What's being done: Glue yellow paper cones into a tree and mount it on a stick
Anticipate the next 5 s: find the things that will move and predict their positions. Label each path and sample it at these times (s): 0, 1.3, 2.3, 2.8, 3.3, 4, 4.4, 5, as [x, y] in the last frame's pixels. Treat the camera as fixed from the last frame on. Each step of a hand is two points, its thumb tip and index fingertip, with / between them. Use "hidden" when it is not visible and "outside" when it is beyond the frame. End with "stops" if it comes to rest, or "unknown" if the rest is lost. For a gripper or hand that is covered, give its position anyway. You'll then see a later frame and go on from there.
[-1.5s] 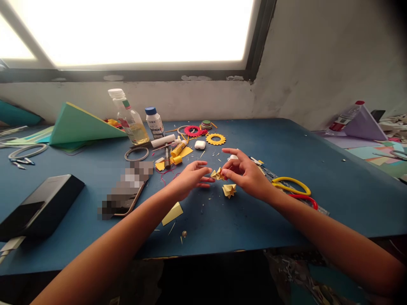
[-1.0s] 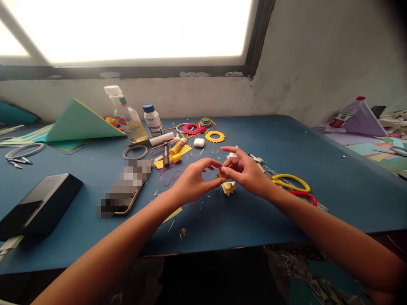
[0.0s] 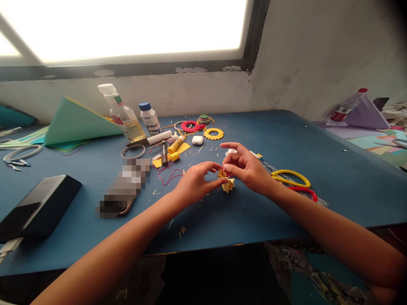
small yellow paper cone on a thin red stick: [221, 174] [219, 176] [212, 172] [211, 170] [208, 170] [210, 174] [206, 178] hidden
larger pleated yellow paper cone: [228, 186] [228, 186] [228, 186] [228, 186] [225, 184] [235, 161] [235, 165] [237, 165]
left hand: [227, 181]/[223, 173] [221, 170]/[220, 173] [216, 162]/[214, 166] [215, 161]/[212, 162] [214, 159]/[213, 165] [219, 164]/[220, 161] [219, 163]/[220, 166] [219, 167]/[217, 175]
right hand: [224, 167]/[220, 148] [232, 164]/[220, 149] [273, 230]/[257, 218] [243, 194]/[238, 185] [230, 183]/[224, 181] [237, 159]/[233, 155] [236, 163]/[234, 158] [237, 164]/[236, 159]

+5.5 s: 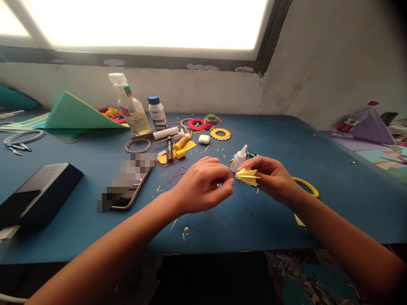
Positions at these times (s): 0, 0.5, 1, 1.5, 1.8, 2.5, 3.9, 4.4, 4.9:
small yellow paper cone on a thin red stick: hidden hidden hidden hidden [220, 191] [224, 189] [227, 190] [231, 196] [228, 197]
larger pleated yellow paper cone: [247, 177] [247, 177] [247, 179] [250, 176] [250, 175] [250, 177] [249, 177] [256, 186] [261, 185]
left hand: [230, 181]/[220, 193] [233, 181]/[222, 196] [235, 183]/[226, 197] [240, 183]/[239, 189] [237, 180]/[242, 180] [241, 173]/[241, 167] [239, 174]/[242, 167] [242, 182]/[242, 180] [235, 180]/[235, 180]
right hand: [247, 173]/[242, 170] [247, 175]/[243, 171] [247, 177]/[244, 172] [252, 175]/[247, 164] [254, 172]/[257, 164] [255, 174]/[259, 171] [252, 179]/[258, 177] [257, 191]/[257, 182] [268, 195]/[252, 191]

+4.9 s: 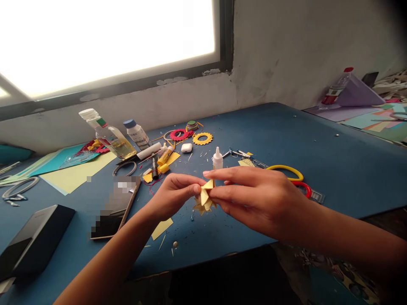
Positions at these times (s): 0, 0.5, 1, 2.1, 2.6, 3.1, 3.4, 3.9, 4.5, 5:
left hand: [202, 189]/[207, 187] [202, 186]/[209, 184] [205, 190]/[209, 198] [206, 187]/[210, 195] [206, 188]/[209, 200] [205, 188]/[212, 193] [207, 187]/[209, 198] stops
right hand: [220, 201]/[207, 200] [222, 190]/[210, 191] [220, 201]/[206, 197] [219, 188]/[210, 189] [218, 192]/[207, 190] [223, 191]/[215, 194] [219, 189]/[210, 193] [217, 187]/[205, 189] [216, 189]/[212, 191] [216, 186]/[209, 192]

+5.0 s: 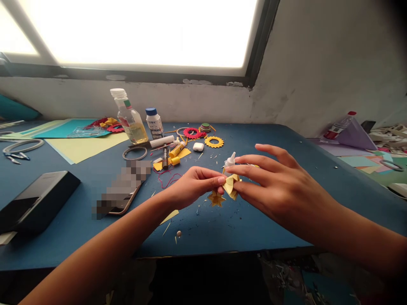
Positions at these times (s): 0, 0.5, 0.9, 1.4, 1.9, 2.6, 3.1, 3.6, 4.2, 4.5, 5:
small yellow paper cone on a thin red stick: [216, 199] [216, 198] [216, 200] [217, 199] [218, 202] [227, 194] [221, 197] [222, 195] [223, 195] [227, 195] [222, 194]
larger pleated yellow paper cone: [231, 186] [229, 186] [231, 187] [230, 186] [233, 187] [234, 176] [227, 176] [226, 176] [227, 180] [232, 184] [229, 183]
left hand: [228, 180]/[227, 192] [227, 179]/[223, 193] [227, 180]/[225, 193] [228, 180]/[224, 193] [228, 179]/[225, 194] [228, 178]/[233, 183] [232, 192]/[230, 157] [229, 183]/[228, 168] [229, 189]/[228, 172] [233, 193]/[232, 176] [229, 186]/[234, 174]
right hand: [242, 183]/[232, 188] [238, 185]/[226, 180] [245, 189]/[236, 189] [241, 184]/[230, 187] [239, 186]/[233, 184] [238, 164]/[238, 169] [232, 167]/[233, 170] [231, 163]/[232, 167] [236, 156]/[235, 159] [235, 155]/[235, 158] [232, 156]/[232, 160]

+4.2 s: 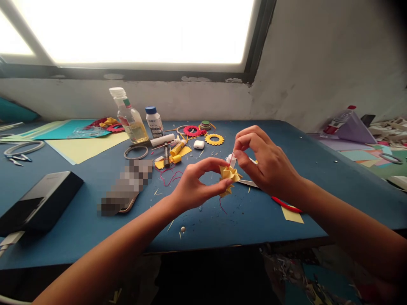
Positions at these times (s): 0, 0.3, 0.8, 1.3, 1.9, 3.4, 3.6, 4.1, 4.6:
small yellow paper cone on a thin red stick: [226, 190] [229, 190] [224, 189] [218, 181] [213, 191] [162, 178] [160, 179] [170, 196] [169, 197]
larger pleated yellow paper cone: [230, 175] [234, 179] [231, 178] [219, 175] [220, 181] [166, 173] [164, 176] [171, 190] [171, 191]
left hand: [231, 184]/[230, 168] [235, 188]/[234, 171] [232, 181]/[236, 169] [228, 172]/[229, 176] [227, 173]/[219, 186] [156, 173]/[158, 173] [159, 179]/[160, 176] [168, 190]/[169, 193] [169, 193]/[172, 194]
right hand: [238, 151]/[236, 154] [236, 151]/[236, 154] [234, 152]/[234, 155] [222, 153]/[222, 155] [220, 158]/[219, 159] [207, 192]/[211, 194] [215, 162]/[217, 165] [173, 143]/[174, 145] [160, 143]/[164, 144]

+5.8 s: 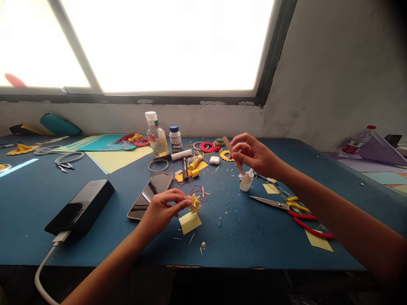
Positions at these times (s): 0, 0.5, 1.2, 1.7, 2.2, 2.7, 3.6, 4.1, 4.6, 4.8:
small yellow paper cone on a thin red stick: [194, 208] [201, 204] [214, 202] stops
larger pleated yellow paper cone: [195, 202] [204, 198] [217, 195] [214, 193] [215, 193] [217, 194] stops
wooden craft stick with a white cap: [235, 158] [286, 171] [238, 202] [234, 206] [237, 201] [237, 205] [245, 226] [235, 207] [236, 202] [234, 211]
left hand: [192, 202]/[192, 205] [201, 197]/[199, 201] [216, 191]/[214, 193] [214, 189]/[212, 190] [216, 190]/[213, 190] stops
right hand: [233, 155]/[231, 148] [268, 175]/[259, 174] [230, 209]/[227, 215] [227, 215]/[225, 221] [229, 207]/[227, 214] [230, 212]/[226, 218] [234, 228]/[227, 234] [226, 215]/[224, 221] [226, 210]/[225, 217] [226, 220]/[224, 224]

